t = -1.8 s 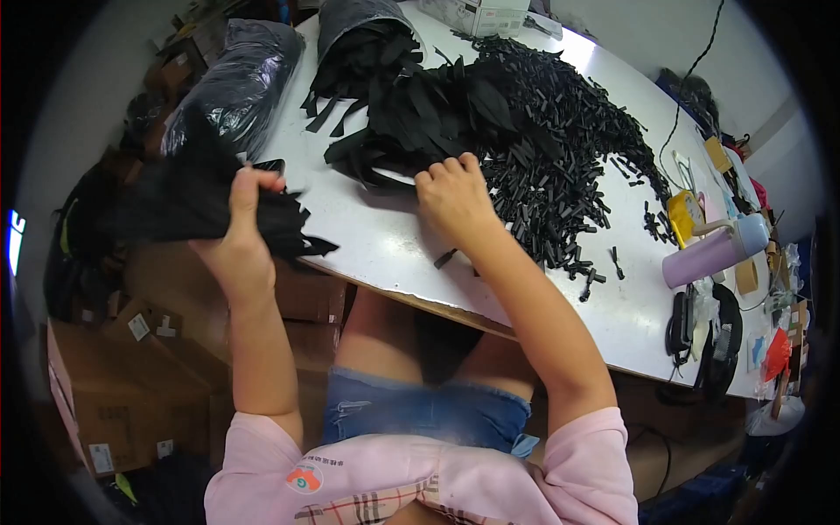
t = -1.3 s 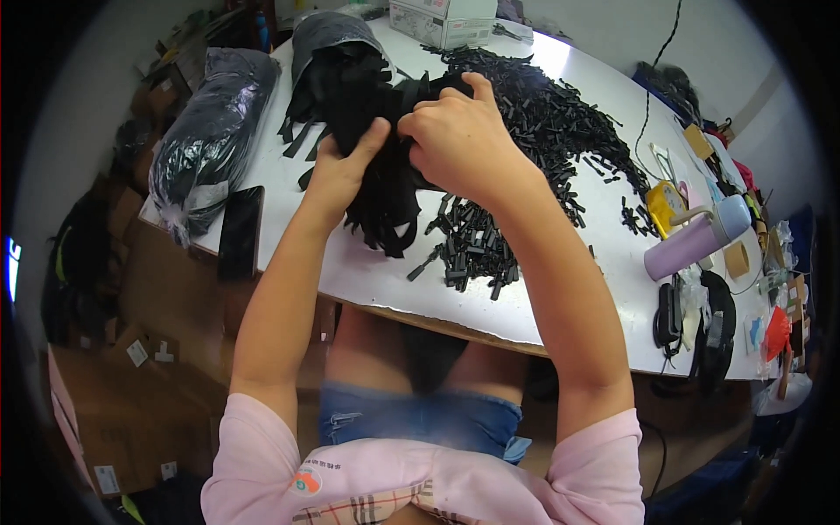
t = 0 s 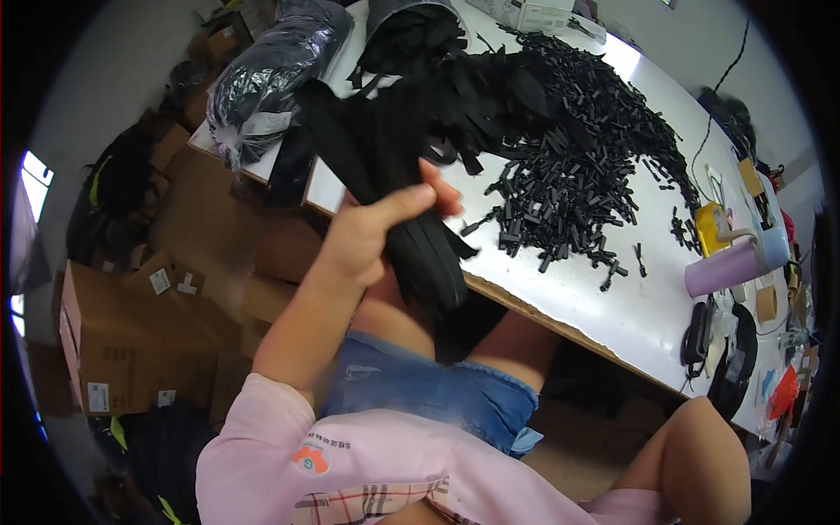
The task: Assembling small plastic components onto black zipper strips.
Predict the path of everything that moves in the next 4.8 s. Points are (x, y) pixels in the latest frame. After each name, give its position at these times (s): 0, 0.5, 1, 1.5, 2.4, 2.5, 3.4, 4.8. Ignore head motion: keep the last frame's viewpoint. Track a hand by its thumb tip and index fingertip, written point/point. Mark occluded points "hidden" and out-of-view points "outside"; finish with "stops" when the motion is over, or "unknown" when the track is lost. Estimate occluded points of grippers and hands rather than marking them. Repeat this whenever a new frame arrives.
bundle of black zipper strips: (396, 190) (451, 250) (487, 277) (484, 275) (545, 297) (561, 292) (505, 286) (483, 279)
left hand: (429, 189)/(430, 170) (475, 261)/(483, 249) (505, 336)/(512, 301) (504, 317)/(510, 294) (509, 348)/(496, 330) (496, 330)/(509, 331) (502, 330)/(507, 306) (499, 326)/(502, 278)
right hand: (507, 397)/(496, 358) (531, 424)/(543, 383) (489, 303)/(486, 293) (505, 303)/(502, 297) (539, 299)/(520, 264) (553, 286)/(535, 270) (536, 288)/(524, 271) (499, 289)/(525, 239)

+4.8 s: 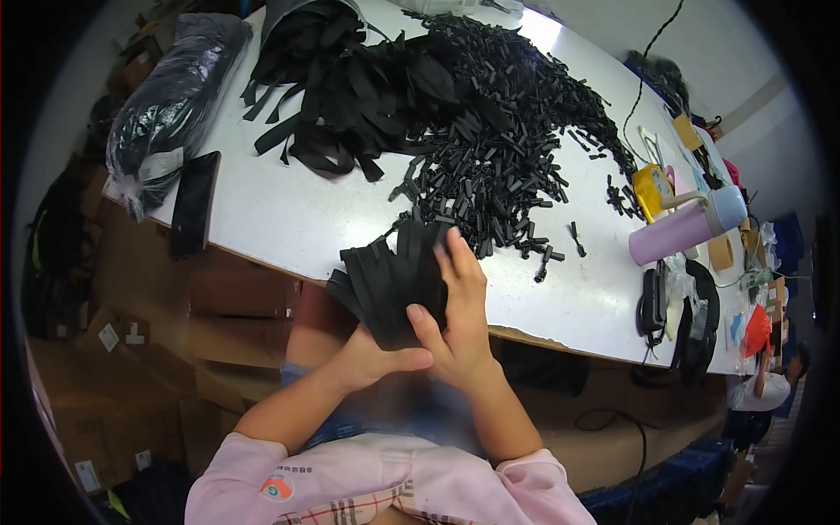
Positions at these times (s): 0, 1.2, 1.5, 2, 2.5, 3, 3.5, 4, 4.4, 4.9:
bundle of black zipper strips: (398, 299) (399, 346) (393, 336) (387, 331) (328, 306) (317, 304) (377, 306) (366, 311) (353, 349) (369, 312)
left hand: (423, 348)/(422, 291) (429, 404)/(437, 401) (436, 375)/(436, 383) (428, 376)/(425, 375) (382, 317)/(378, 310) (379, 323)/(384, 309) (418, 334)/(423, 326) (415, 344)/(412, 330) (419, 354)/(419, 338) (417, 330)/(419, 320)
right hand: (417, 307)/(436, 250) (419, 345)/(423, 291) (418, 354)/(432, 291) (458, 316)/(434, 302) (483, 431)/(437, 421) (415, 254)/(437, 198) (432, 325)/(445, 298) (434, 339)/(437, 341) (432, 353)/(432, 348) (461, 295)/(469, 291)

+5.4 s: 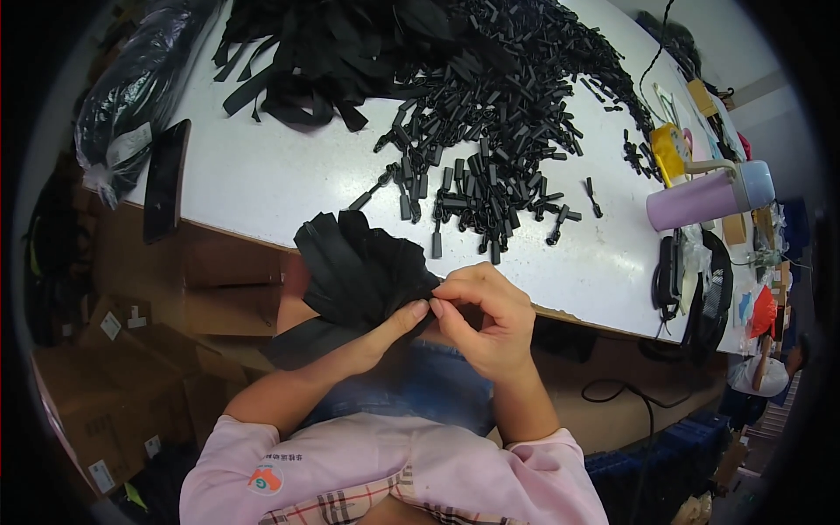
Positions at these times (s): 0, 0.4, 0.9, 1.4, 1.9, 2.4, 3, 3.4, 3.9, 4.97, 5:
bundle of black zipper strips: (365, 286) (350, 282) (356, 285) (355, 287) (353, 278) (353, 284) (349, 286) (342, 282) (367, 269) (357, 268) (357, 269)
black zipper slider with pull tab: (437, 283) (422, 270) (428, 267) (430, 270) (433, 285) (428, 294) (428, 307) (419, 305) hidden hidden hidden
left hand: (420, 305)/(428, 296) (413, 301)/(419, 288) (416, 298)/(418, 284) (418, 302)/(425, 289) (426, 314)/(423, 292) (414, 299)/(422, 283) (412, 306)/(407, 293) (405, 299)/(404, 290) (403, 312)/(408, 297) (404, 289)/(404, 270) (406, 291)/(407, 273)
right hand: (443, 304)/(441, 292) (433, 303)/(436, 287) (432, 300)/(434, 284) (434, 299)/(437, 290) (442, 307)/(440, 306) (429, 305)/(431, 301) (427, 305)/(433, 299) (413, 314)/(419, 305) (415, 294)/(419, 267) (504, 257)/(507, 241) (503, 259)/(504, 244)

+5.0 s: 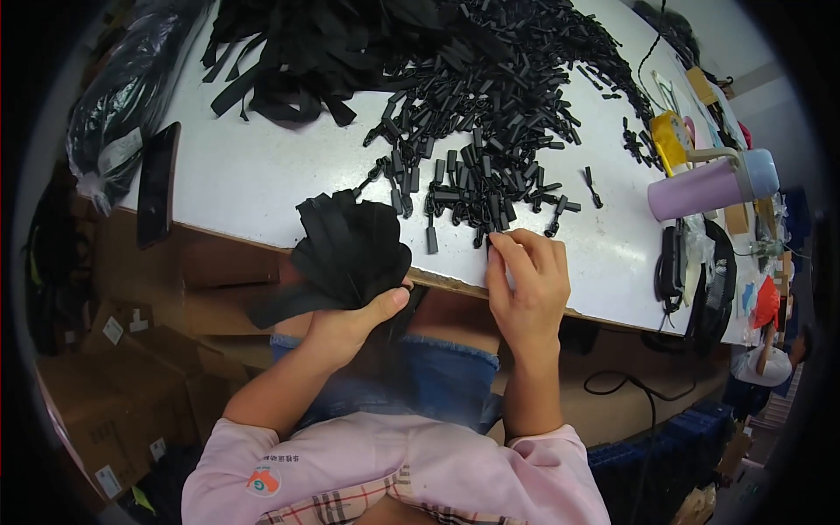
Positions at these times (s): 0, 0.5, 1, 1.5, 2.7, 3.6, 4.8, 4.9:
bundle of black zipper strips: (349, 266) (311, 267) (362, 272) (381, 274) (351, 280) (369, 268) (346, 271) (342, 277)
black zipper slider with pull tab: (500, 227) (511, 245) (504, 255) (434, 296) (425, 271) hidden hidden hidden
left hand: (400, 289)/(401, 269) (378, 288)/(361, 265) (421, 303)/(417, 285) (422, 306)/(430, 290) (410, 302)/(412, 286) (414, 305)/(415, 288) (406, 313)/(402, 294) (414, 324)/(399, 300)
right hand: (499, 253)/(500, 237) (512, 268)/(518, 247) (502, 265)/(507, 258) (443, 306)/(436, 293) (427, 308)/(426, 307) (411, 303)/(421, 283) (428, 315)/(430, 298) (432, 308)/(430, 298)

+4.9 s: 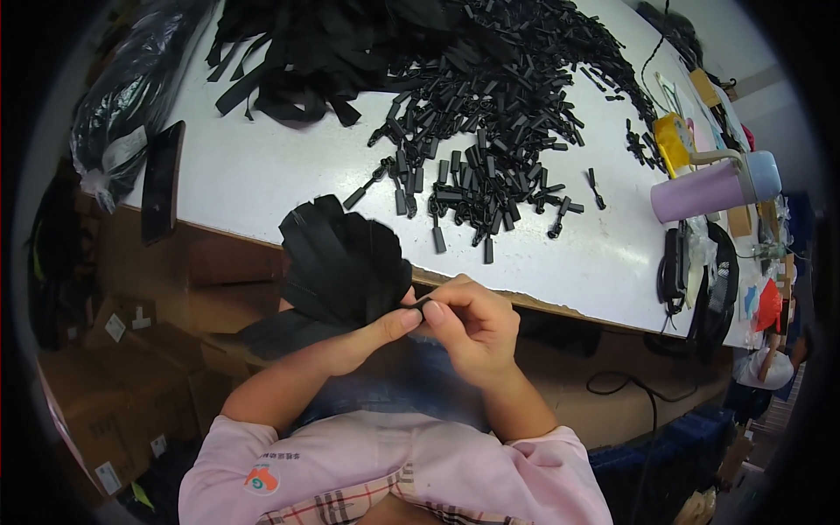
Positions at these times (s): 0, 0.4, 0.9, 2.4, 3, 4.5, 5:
bundle of black zipper strips: (345, 276) (357, 276) (362, 381) (377, 284) (377, 285) (348, 278) (349, 291)
left hand: (417, 323)/(403, 299) (418, 321)/(407, 293) (421, 354)/(427, 341) (434, 310)/(431, 286) (430, 298)/(431, 287) (409, 316)/(422, 290) (421, 332)/(428, 302)
right hand: (435, 307)/(433, 297) (435, 318)/(436, 308) (430, 329)/(432, 323) (452, 294)/(453, 282) (446, 292)/(445, 283) unknown

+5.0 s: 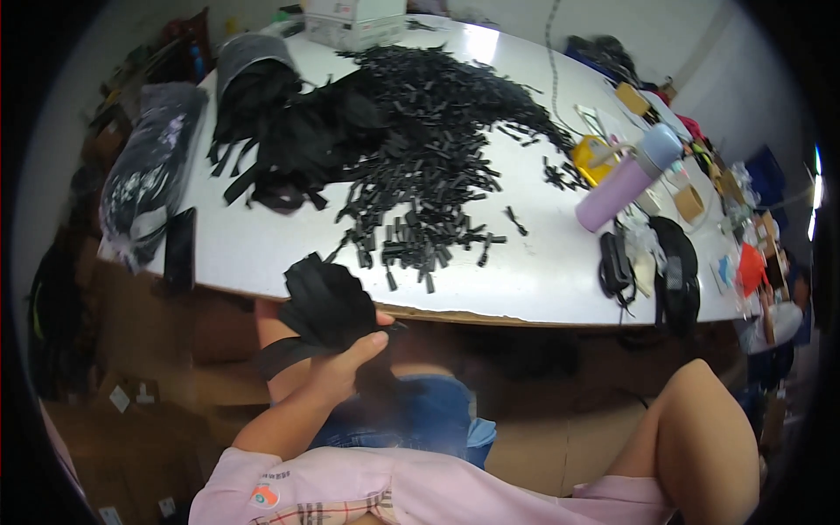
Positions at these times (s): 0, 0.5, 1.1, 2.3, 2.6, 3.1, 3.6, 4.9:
bundle of black zipper strips: (328, 315) (338, 313) (361, 292) (328, 320) (322, 342) (331, 329) (347, 320) (322, 305)
left hand: (381, 339)/(386, 320) (365, 320)/(369, 296) (374, 296)/(386, 289) (372, 326)/(377, 309) (373, 327)/(371, 314) (377, 345)/(380, 330) (381, 342)/(388, 325) (355, 314)/(360, 312)

